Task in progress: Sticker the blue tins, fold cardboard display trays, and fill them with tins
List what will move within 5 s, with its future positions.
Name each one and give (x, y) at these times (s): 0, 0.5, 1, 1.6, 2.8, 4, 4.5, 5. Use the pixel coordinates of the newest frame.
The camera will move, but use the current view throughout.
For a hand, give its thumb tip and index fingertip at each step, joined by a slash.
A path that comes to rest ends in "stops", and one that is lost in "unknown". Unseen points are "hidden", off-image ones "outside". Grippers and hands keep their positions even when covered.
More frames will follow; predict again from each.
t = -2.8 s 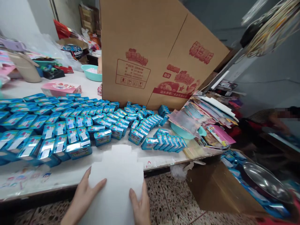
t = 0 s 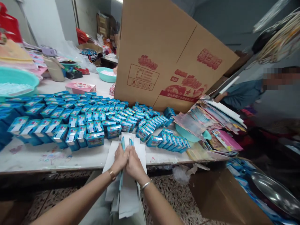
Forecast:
stack of flat white cardboard tray blanks: (127, 175) (124, 167) (126, 164) (126, 161) hidden (127, 182) stops
blue and white cardboard display tray: hidden hidden hidden hidden (126, 160) (124, 171) (110, 166) (114, 160)
left hand: (128, 148)/(122, 144) (114, 151)/(110, 141) (117, 151)/(111, 142) (115, 148)/(110, 139) (112, 139)/(119, 139) (128, 134)/(130, 134) (120, 151)/(127, 147) (115, 150)/(119, 150)
right hand: (127, 162)/(130, 146) (141, 154)/(143, 145) (139, 150)/(146, 143) (139, 146)/(143, 139) (148, 148)/(141, 142) (129, 144)/(128, 143) (136, 148)/(137, 146) (129, 146)/(128, 146)

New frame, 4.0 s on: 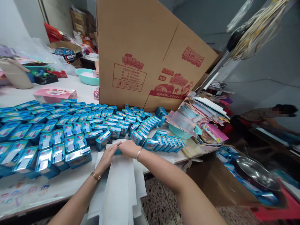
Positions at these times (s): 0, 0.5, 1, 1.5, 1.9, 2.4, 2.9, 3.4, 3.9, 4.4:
blue and white cardboard display tray: (118, 187) (101, 187) (105, 177) (109, 179) (127, 181) (118, 179) (118, 189) (106, 182) (104, 181) (104, 179)
left hand: (119, 144)/(122, 142) (111, 165)/(119, 158) (106, 165)/(110, 163) (108, 165)/(115, 164) (109, 158)/(101, 141) (112, 160)/(114, 156) (116, 153)/(116, 147) (106, 167)/(116, 155) (100, 175)/(106, 166) (92, 178)/(101, 173)
right hand: (122, 153)/(120, 152) (130, 158)/(131, 155) (122, 156)/(121, 156) (120, 163)/(119, 161) (131, 169)/(129, 148) (126, 152)/(123, 157) (121, 157)/(121, 156) (127, 160)/(125, 154) (118, 162)/(117, 161) (117, 164)/(116, 163)

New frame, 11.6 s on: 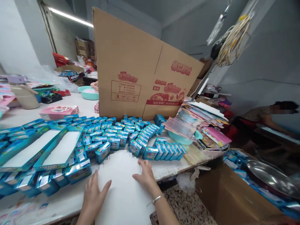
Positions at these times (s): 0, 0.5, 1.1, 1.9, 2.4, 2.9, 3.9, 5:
stack of flat white cardboard tray blanks: (122, 191) (126, 202) (131, 218) stops
blue and white cardboard display tray: (122, 189) (125, 191) (121, 195) (116, 203) (112, 191) (115, 196) (117, 201) (105, 198)
left hand: (109, 180)/(99, 170) (105, 176)/(95, 166) (118, 159)/(120, 161) (117, 177)/(118, 168) (110, 185)/(116, 174) (107, 180)/(114, 180) (115, 177)/(111, 162) (103, 181)/(114, 167)
right hand: (136, 175)/(138, 162) (140, 169)/(138, 154) (134, 166)/(134, 160) (125, 167)/(123, 166) (124, 170)/(124, 168) (116, 180)/(115, 175) (132, 161)/(128, 164) (125, 179)/(129, 176)

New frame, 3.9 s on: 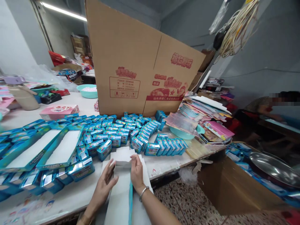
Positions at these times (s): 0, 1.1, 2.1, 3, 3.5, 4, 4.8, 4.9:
blue and white cardboard display tray: (120, 197) (109, 194) (115, 211) (116, 212) (115, 214) (118, 213) (118, 213) (116, 214)
left hand: (117, 174)/(113, 160) (106, 178)/(116, 164) (121, 178)/(127, 165) (121, 176)/(129, 170) (123, 176)/(128, 169) (123, 176)/(127, 167) (123, 177)/(128, 169) (123, 178)/(129, 168)
right hand: (134, 158)/(130, 161) (128, 175)/(132, 173) (133, 171)/(130, 169) (130, 183)/(130, 172) (136, 183)/(129, 170) (131, 181)/(133, 179) (131, 174)/(130, 171) (131, 176)/(130, 171)

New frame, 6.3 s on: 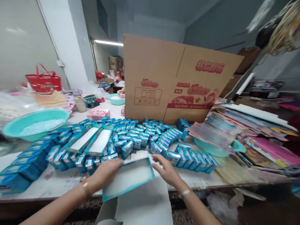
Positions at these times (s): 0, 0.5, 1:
stack of flat white cardboard tray blanks: (143, 200) (142, 188) hidden
blue and white cardboard display tray: (128, 178) (83, 134) (83, 134)
left hand: (115, 165)/(120, 163) (107, 156)/(107, 145) (126, 165)/(123, 158)
right hand: (153, 165)/(151, 160) (154, 174)/(161, 166) (158, 167)/(159, 160)

